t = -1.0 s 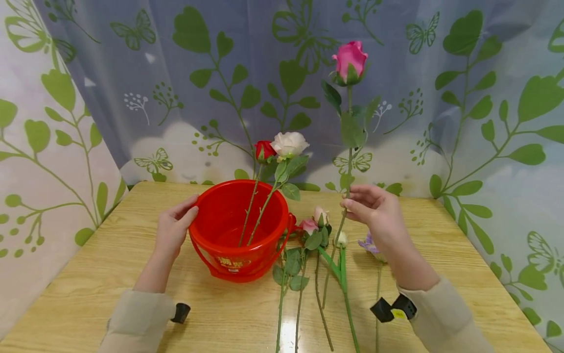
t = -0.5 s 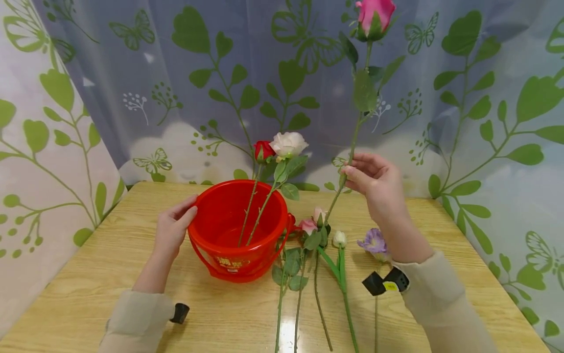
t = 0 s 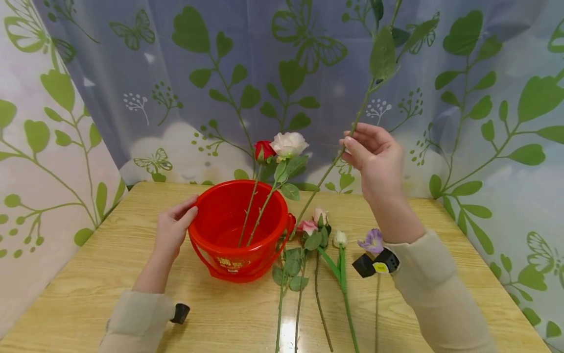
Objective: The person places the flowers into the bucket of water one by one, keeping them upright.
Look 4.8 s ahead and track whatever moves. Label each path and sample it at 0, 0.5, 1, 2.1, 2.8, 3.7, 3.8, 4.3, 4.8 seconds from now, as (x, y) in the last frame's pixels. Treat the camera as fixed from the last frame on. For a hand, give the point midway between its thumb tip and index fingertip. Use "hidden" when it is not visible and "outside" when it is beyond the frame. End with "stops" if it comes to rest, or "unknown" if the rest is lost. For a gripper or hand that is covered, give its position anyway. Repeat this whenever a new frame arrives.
hot pink rose: (367, 98) (339, 102) (304, 123) (265, 148) (266, 152) (274, 163) stops
right hand: (344, 135) (321, 135) (291, 163) (265, 195) (263, 197) (263, 199) (263, 200) (271, 203) (287, 211)

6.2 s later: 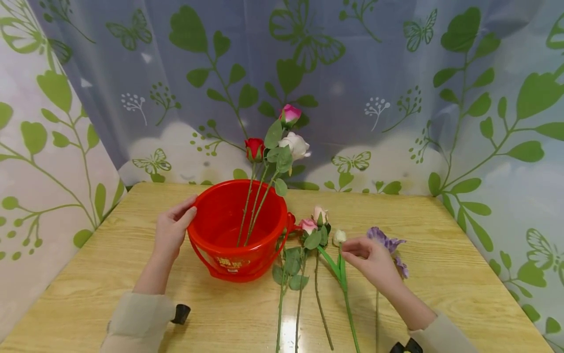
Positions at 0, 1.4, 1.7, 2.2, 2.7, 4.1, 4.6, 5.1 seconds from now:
purple iris: (384, 245) (384, 245) (384, 245) (384, 245) (383, 269) (387, 259) (390, 244) (390, 233)
right hand: (339, 247) (376, 275) (375, 280) (376, 282) (372, 281) (375, 272) (377, 256) (375, 245)

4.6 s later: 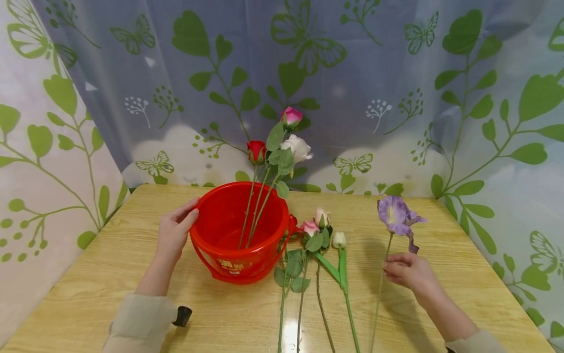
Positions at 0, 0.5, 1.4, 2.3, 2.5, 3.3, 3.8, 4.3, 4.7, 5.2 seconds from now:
purple iris: (389, 247) (388, 236) (374, 212) (369, 161) (368, 142) (319, 130) (277, 152) (257, 167) (252, 174) (243, 179)
right hand: (378, 258) (377, 247) (363, 226) (356, 173) (353, 156) (306, 146) (272, 164) (254, 179) (251, 183) (244, 188)

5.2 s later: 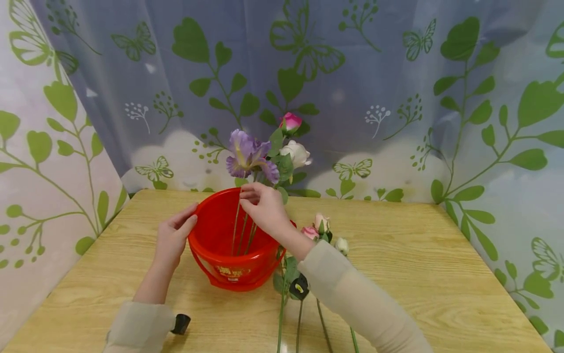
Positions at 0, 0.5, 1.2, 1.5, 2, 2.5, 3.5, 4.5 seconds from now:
purple iris: (242, 184) (228, 184) stops
white tulip: (352, 333) (352, 333) (352, 333) (352, 333) (352, 333) (352, 333) (352, 333) (345, 300)
right hand: (243, 193) (254, 206) (289, 226) (304, 237) (323, 259) (339, 281) (346, 306) (344, 313)

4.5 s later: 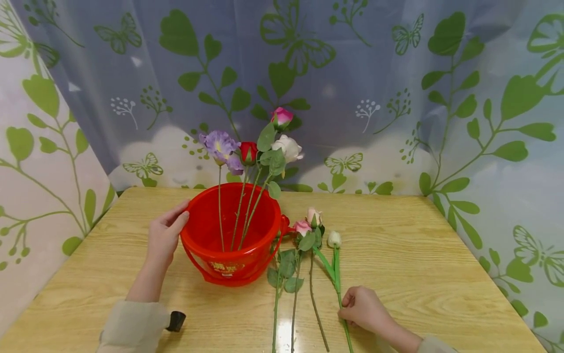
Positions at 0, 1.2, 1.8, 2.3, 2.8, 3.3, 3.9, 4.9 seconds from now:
white tulip: (338, 291) (344, 285) (347, 264) (341, 244) (333, 217) (322, 188) (308, 158) (266, 176)
right hand: (337, 304) (340, 294) (342, 272) (335, 258) (325, 240) (311, 217) (290, 193) (261, 206)

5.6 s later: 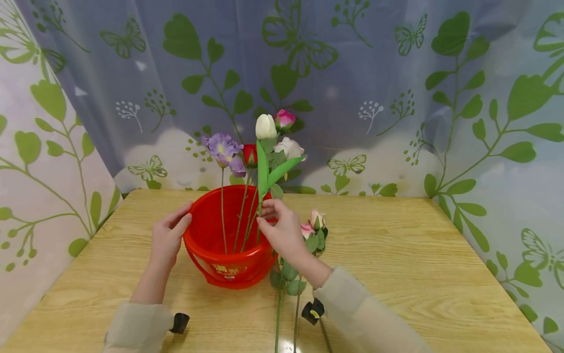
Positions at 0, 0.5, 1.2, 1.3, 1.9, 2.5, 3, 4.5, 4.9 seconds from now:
white tulip: (263, 183) (258, 190) (251, 195) stops
pale peach rose: (317, 240) (317, 240) (317, 240) (317, 240) (317, 240) (317, 240) (317, 240) (313, 272) (314, 272)
right hand: (259, 210) (258, 212) (271, 222) (274, 224) (302, 245) (313, 260) (312, 272) stops

